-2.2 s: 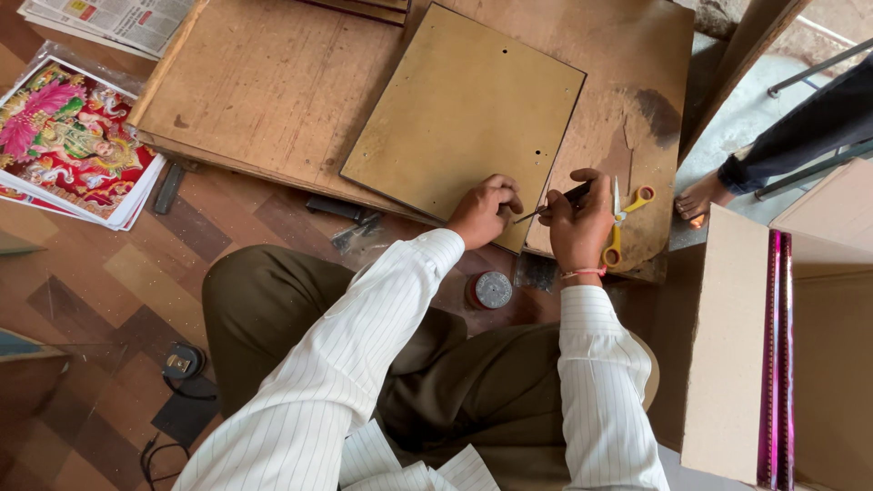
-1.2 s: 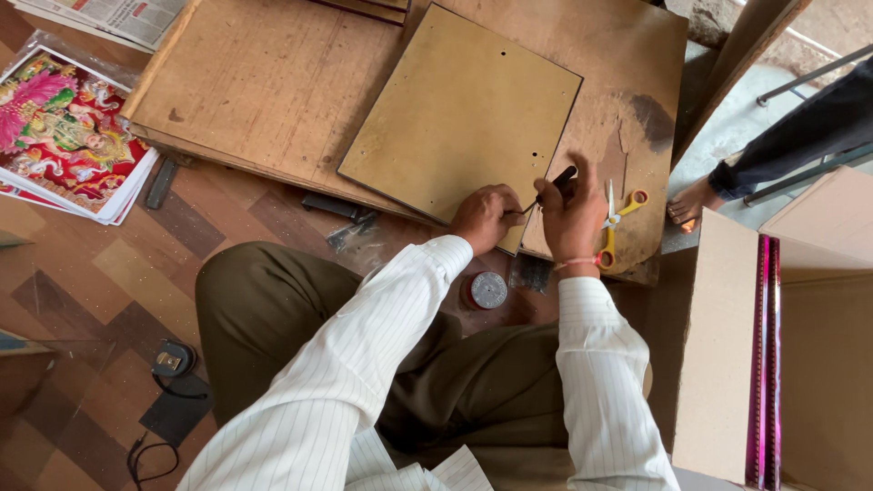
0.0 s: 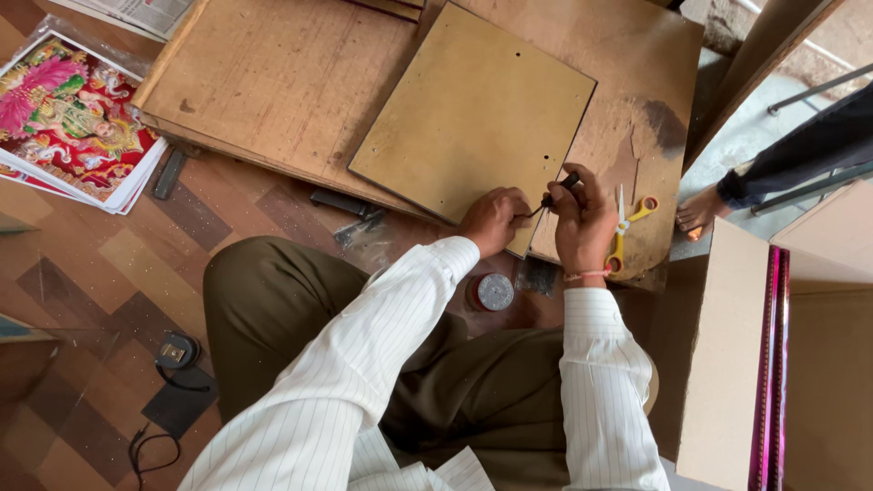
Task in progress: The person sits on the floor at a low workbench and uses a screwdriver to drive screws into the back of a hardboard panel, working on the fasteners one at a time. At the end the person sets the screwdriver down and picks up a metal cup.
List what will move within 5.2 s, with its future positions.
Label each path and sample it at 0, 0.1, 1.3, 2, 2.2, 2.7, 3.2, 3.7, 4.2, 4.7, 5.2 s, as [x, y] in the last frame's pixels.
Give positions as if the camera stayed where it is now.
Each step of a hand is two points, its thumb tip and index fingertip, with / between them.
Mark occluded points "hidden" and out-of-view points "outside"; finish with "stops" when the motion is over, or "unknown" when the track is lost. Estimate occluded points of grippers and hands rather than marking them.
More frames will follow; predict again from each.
black-handled screwdriver: [554, 194] [551, 196] [553, 197] [552, 195] [553, 197] [553, 200] [564, 207] [555, 246] [563, 242] [538, 255] [500, 224]
tan hardboard panel: [476, 127] [476, 127] [476, 127] [476, 127] [476, 127] [476, 127] [476, 127] [479, 126] [465, 147] [467, 143] [462, 138]
left hand: [534, 217]/[531, 213] [535, 219]/[532, 214] [532, 217]/[529, 214] [536, 220]/[528, 216] [538, 221]/[531, 216] [534, 221]/[530, 217] [527, 217]/[532, 211] [513, 229]/[519, 227] [442, 239]/[432, 223] [465, 243]/[466, 235] [462, 234]/[458, 214]
right hand: [556, 188]/[566, 174] [547, 185]/[562, 183] [555, 191]/[563, 172] [557, 194]/[566, 169] [561, 196]/[569, 175] [556, 194]/[569, 169] [573, 185]/[584, 192] [574, 218]/[567, 216] [576, 220]/[572, 225] [552, 241]/[554, 236] [498, 220]/[515, 205]

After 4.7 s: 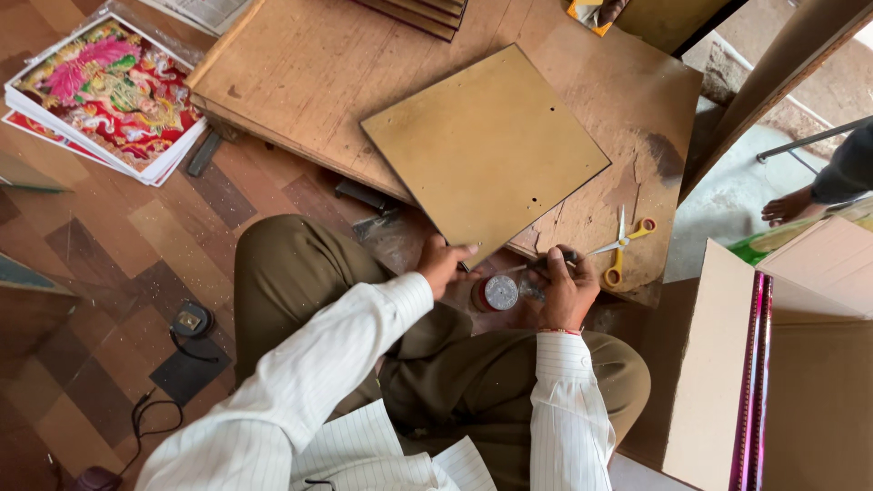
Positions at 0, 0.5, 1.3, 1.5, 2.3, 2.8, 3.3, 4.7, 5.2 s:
black-handled screwdriver: [543, 262] [513, 227] [511, 225] [512, 225] [526, 218] [534, 221] [527, 221] [525, 217] [526, 213]
tan hardboard panel: [486, 153] [486, 144] [492, 144] [492, 144] [491, 132] [490, 126] [494, 126] stops
left hand: [474, 246]/[475, 240] [475, 234]/[473, 215] [488, 236]/[490, 227] [487, 234]/[489, 225] [471, 224]/[458, 218] [465, 223]/[442, 221] [475, 227]/[483, 217] [471, 225]/[485, 225] [472, 226]/[486, 224]
right hand: [557, 250]/[559, 246] [512, 222]/[529, 209] [522, 217]/[530, 201] [521, 218]/[531, 205] [534, 207]/[550, 195] [544, 209]/[563, 196] [537, 210]/[557, 199] [532, 207]/[551, 196] [532, 203]/[552, 185]

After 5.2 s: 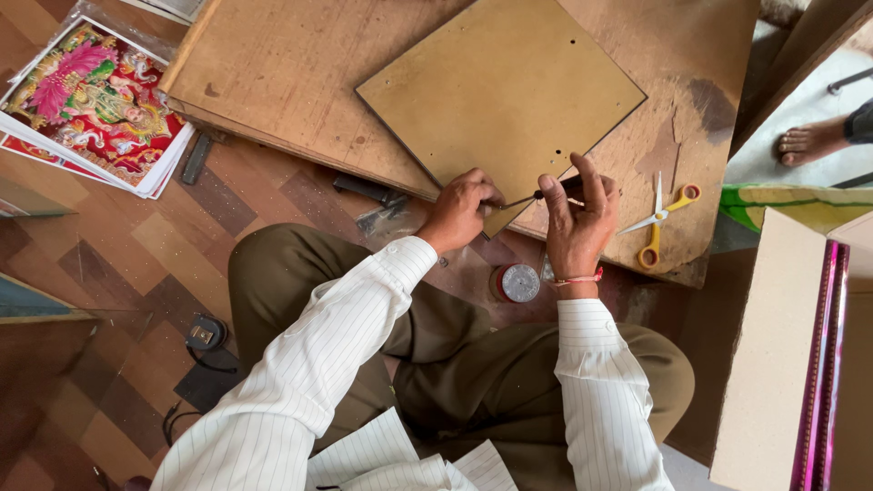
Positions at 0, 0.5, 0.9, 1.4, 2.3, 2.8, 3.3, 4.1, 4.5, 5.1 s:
black-handled screwdriver: [544, 192] [543, 187] [539, 186] [536, 189] [615, 213] [594, 195] [593, 202] stops
tan hardboard panel: [502, 100] [502, 100] [502, 100] [502, 100] [502, 100] [502, 100] [502, 100] [504, 92] [499, 86] [506, 75]
left hand: [486, 209]/[501, 206] [487, 209]/[501, 204] [484, 207]/[499, 205] [481, 207]/[494, 202] [483, 193]/[486, 195] [491, 191]/[492, 182] [491, 203]/[498, 199] [484, 191]/[481, 183] [490, 203]/[489, 196] [493, 215]/[493, 216]
right hand: [549, 182]/[572, 160] [538, 180]/[559, 151] [537, 181]/[559, 150] [540, 180]/[553, 159] [603, 189]/[619, 197] [568, 204]/[587, 194] [522, 201]/[525, 211] [490, 228]/[507, 215] [520, 211]/[516, 234] [506, 232]/[503, 235]

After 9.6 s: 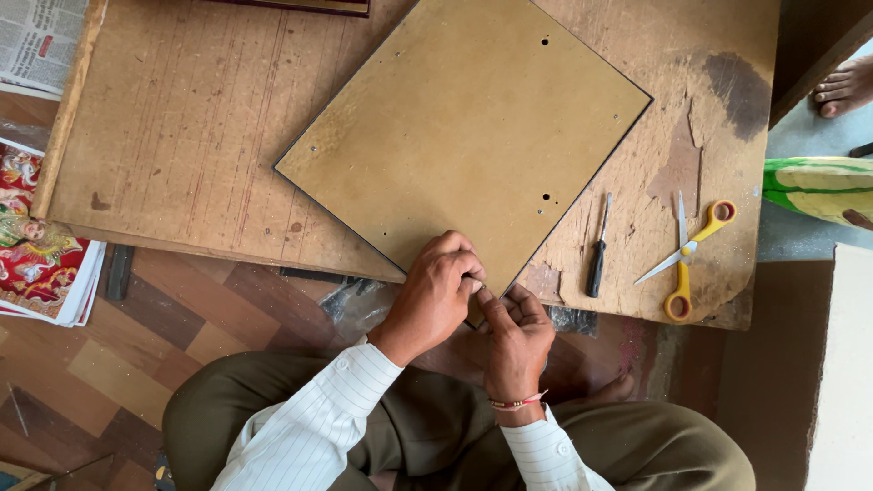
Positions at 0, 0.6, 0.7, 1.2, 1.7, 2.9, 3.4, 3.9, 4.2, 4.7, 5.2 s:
black-handled screwdriver: [599, 248] [599, 248] [599, 248] [599, 248] [599, 248] [599, 248] [603, 243] [511, 350] [503, 343] [504, 331] [494, 317]
left hand: [471, 279]/[472, 279] [472, 276]/[474, 278] [474, 275]/[475, 277] [479, 274]/[480, 275] [478, 268]/[479, 269] [483, 266]/[488, 269] [488, 268]/[486, 268] [493, 264]/[496, 267] stops
right hand: [486, 295]/[493, 283] [486, 292]/[492, 281] [486, 293]/[492, 282] [493, 288]/[497, 282] [495, 281]/[496, 277] [608, 253]/[627, 251] [603, 249]/[620, 250] [539, 348]/[545, 327] [529, 338]/[534, 322] [535, 329]/[540, 313] [529, 320]/[526, 299]

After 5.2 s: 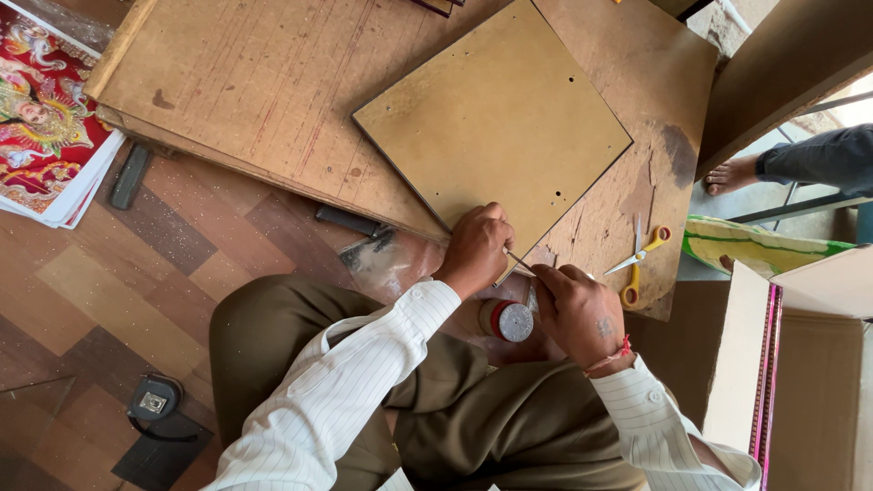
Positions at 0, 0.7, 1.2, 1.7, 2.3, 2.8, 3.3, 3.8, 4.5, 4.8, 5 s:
right hand: [537, 285]/[534, 269] [536, 269]/[533, 269] [539, 273]/[535, 270] [541, 270]/[537, 266] [539, 269]/[535, 270] [544, 272]/[537, 267] [538, 274]/[534, 274] [543, 271]/[540, 273] [540, 267]/[534, 276] [539, 271]/[543, 264] [542, 279]/[537, 272]

